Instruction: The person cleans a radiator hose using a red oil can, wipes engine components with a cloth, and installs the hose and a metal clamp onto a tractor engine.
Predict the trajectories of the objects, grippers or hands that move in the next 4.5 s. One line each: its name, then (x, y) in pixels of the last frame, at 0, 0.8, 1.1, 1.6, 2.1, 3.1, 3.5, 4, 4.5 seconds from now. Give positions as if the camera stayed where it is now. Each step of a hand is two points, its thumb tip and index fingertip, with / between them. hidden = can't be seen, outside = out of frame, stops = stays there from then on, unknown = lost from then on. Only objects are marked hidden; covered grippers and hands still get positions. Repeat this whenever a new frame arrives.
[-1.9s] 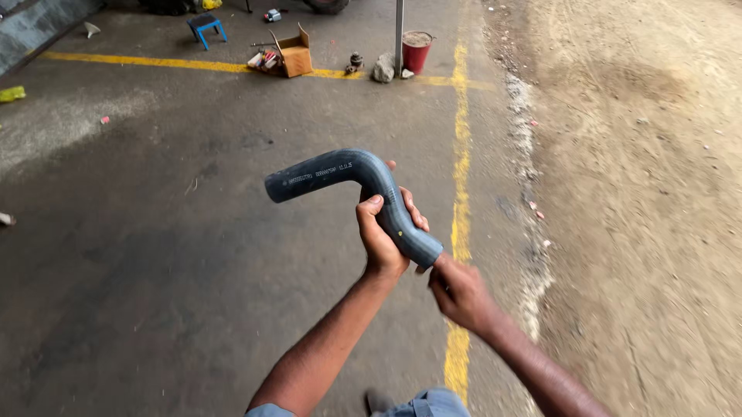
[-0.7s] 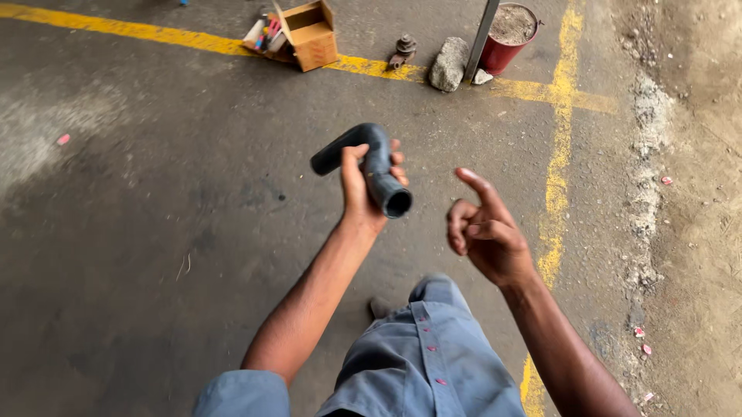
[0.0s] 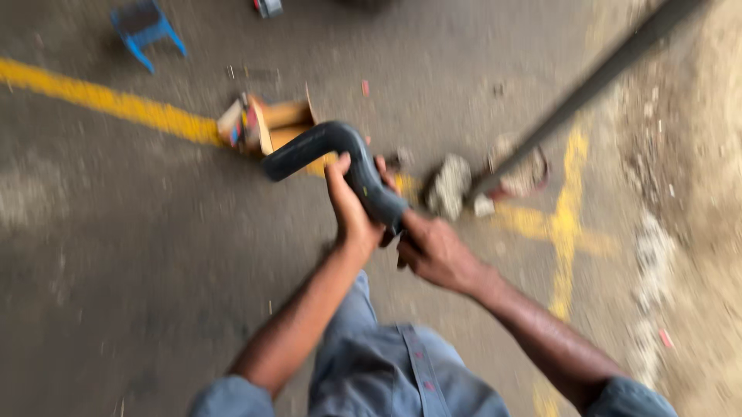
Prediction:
black curved radiator hose: (345, 139) outside outside outside outside outside outside outside outside
left hand: (343, 157)/(369, 140) outside outside outside outside outside outside outside outside
right hand: (404, 243)/(394, 224) outside outside outside outside outside outside outside outside

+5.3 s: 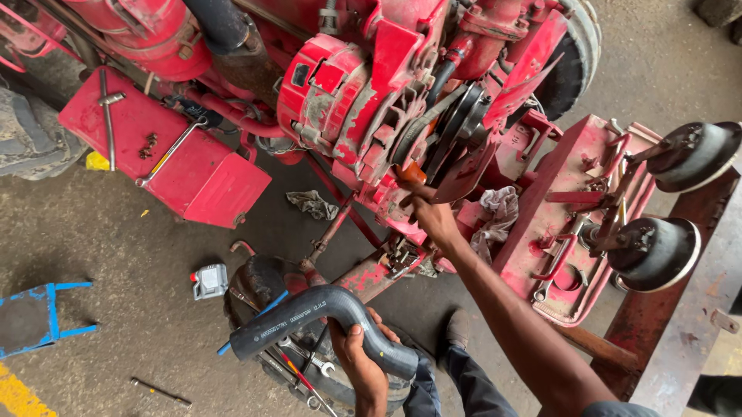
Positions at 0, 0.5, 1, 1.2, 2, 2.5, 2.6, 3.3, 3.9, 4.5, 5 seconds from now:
black curved radiator hose: (329, 301) (336, 302) (345, 301) (345, 304) (402, 311) (466, 304) (480, 307) (426, 230) (436, 235) (440, 241) (437, 234)
dirty white cloth: (495, 218) (495, 218) (478, 236) (479, 273) (645, 211) (623, 203) stops
left hand: (355, 327)/(348, 298) (364, 329)/(347, 297) (375, 327)/(355, 292) (375, 331)/(350, 295) (437, 344)/(421, 307) (437, 301)/(461, 285) (446, 299)/(470, 279) (436, 243)/(418, 231) (437, 190)/(424, 184) (437, 219)/(428, 201) (437, 184)/(427, 178)
right hand: (417, 202)/(405, 187) (413, 250)/(406, 242) (477, 237)/(479, 232) (532, 249)/(524, 257) (682, 177)/(680, 171) (527, 387)/(506, 315) (499, 358)/(490, 297) (430, 257)/(432, 241) (430, 244)/(433, 243) (438, 238)/(443, 248) (446, 243)/(443, 238)

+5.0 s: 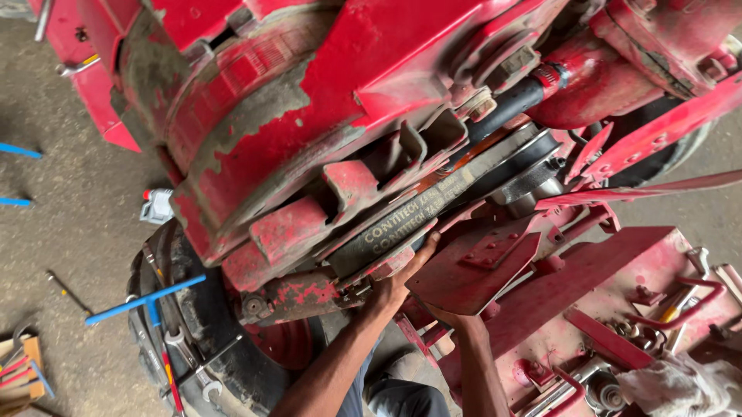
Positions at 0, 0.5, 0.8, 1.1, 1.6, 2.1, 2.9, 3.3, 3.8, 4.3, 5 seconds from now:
black curved radiator hose: (409, 295) (409, 289) (405, 308) (409, 298) (409, 269) (406, 266) (404, 299) (406, 317) (404, 305) (407, 310) (409, 305)
left hand: (437, 237)/(429, 220) (426, 257)/(422, 241) (428, 268)/(420, 256) (426, 249)/(416, 250) (432, 246)/(418, 253) (437, 243)/(408, 238) (441, 245)/(428, 242) (443, 239)/(423, 256) (437, 242)/(429, 240) (435, 235)/(428, 236) (430, 239)/(415, 219)
right hand: (421, 293)/(421, 284) (406, 297)/(409, 279) (390, 295)/(402, 274) (393, 301)/(397, 285) (395, 301)/(410, 290) (401, 307)/(403, 287) (399, 296)/(413, 277) (403, 311)/(411, 299) (402, 293)/(414, 285) (412, 299)/(420, 286) (414, 287)/(416, 273)

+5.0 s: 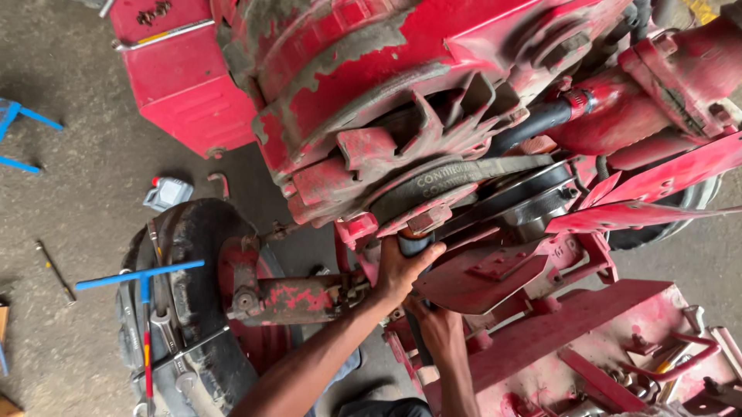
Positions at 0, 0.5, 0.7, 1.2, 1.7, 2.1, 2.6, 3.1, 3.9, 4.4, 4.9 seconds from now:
black curved radiator hose: (414, 295) (414, 253) (418, 251) (415, 253) (417, 278) (415, 291) (416, 315) stops
left hand: (435, 249)/(423, 229) (444, 252)/(432, 237) (442, 260)/(428, 227) (414, 270)/(413, 233) (419, 240)/(408, 222) (407, 233)/(407, 222) (393, 234)/(402, 227) (381, 235)/(376, 229) outside unknown
right hand: (410, 299)/(414, 286) (416, 290)/(416, 286) (422, 284)/(424, 280) (401, 267)/(446, 222) (404, 252)/(427, 221) (394, 247)/(421, 231) (393, 249)/(428, 232) (390, 262)/(426, 230) unknown

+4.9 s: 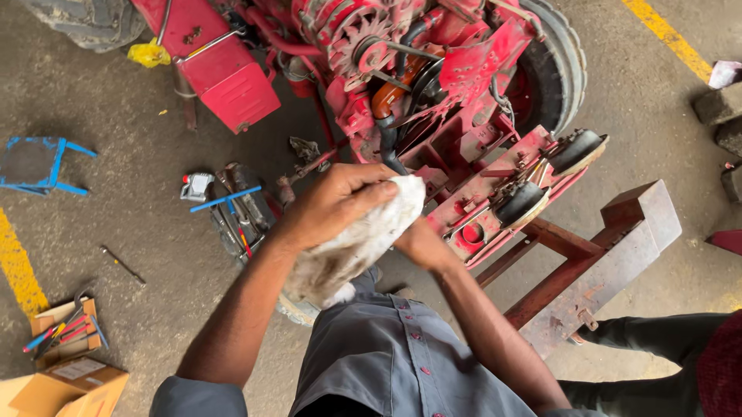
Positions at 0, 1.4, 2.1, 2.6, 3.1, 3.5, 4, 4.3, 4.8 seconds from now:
dirty white cloth: (359, 237) (397, 201) (384, 137) (383, 142) (389, 141) (376, 164) (376, 153) (353, 179) (372, 171)
left hand: (392, 192)/(403, 193) (400, 218)/(402, 165) (341, 216)/(338, 208) (360, 181)/(358, 173) (366, 177)/(366, 166) (361, 181)/(363, 169) (362, 166)/(369, 165) (352, 175)/(355, 178) (394, 169)/(389, 164)
right hand: (381, 234)/(378, 206) (384, 211)/(380, 200) (372, 149)/(376, 148) (375, 150)/(373, 148) (374, 145)/(382, 145) (372, 184)/(377, 170) (353, 189)/(353, 168) (396, 135)/(403, 131) (408, 132)/(401, 128)

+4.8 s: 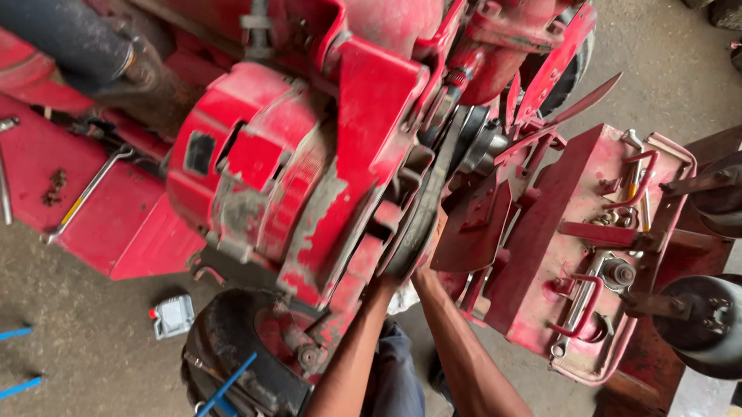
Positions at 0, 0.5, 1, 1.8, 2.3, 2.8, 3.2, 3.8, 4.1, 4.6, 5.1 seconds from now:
black curved radiator hose: hidden hidden hidden hidden hidden (429, 257) (415, 247) (425, 250) (421, 249) (425, 252) (414, 236)
dirty white cloth: (403, 298) (403, 298) (403, 298) (403, 298) (403, 298) (403, 298) (403, 298) (403, 298) (403, 298) (401, 280) (424, 289)
left hand: (412, 240)/(402, 234) (392, 262)/(381, 252) (414, 263)/(402, 248) (405, 250)/(393, 232) (404, 259)/(389, 240) (403, 256)/(389, 235) (407, 255)/(384, 228) (415, 243)/(399, 229) (401, 252)/(390, 244) (428, 260)/(427, 243) (428, 237)/(399, 232)
right hand: (428, 206)/(413, 202) (419, 211)/(409, 210) (413, 211)/(406, 212) (414, 201)/(403, 204) (409, 203)/(401, 208) (443, 295)/(444, 278) (433, 267)/(429, 253) (447, 271)/(447, 250) (446, 272)/(440, 249) (442, 275)/(440, 250) (444, 269)/(448, 253)

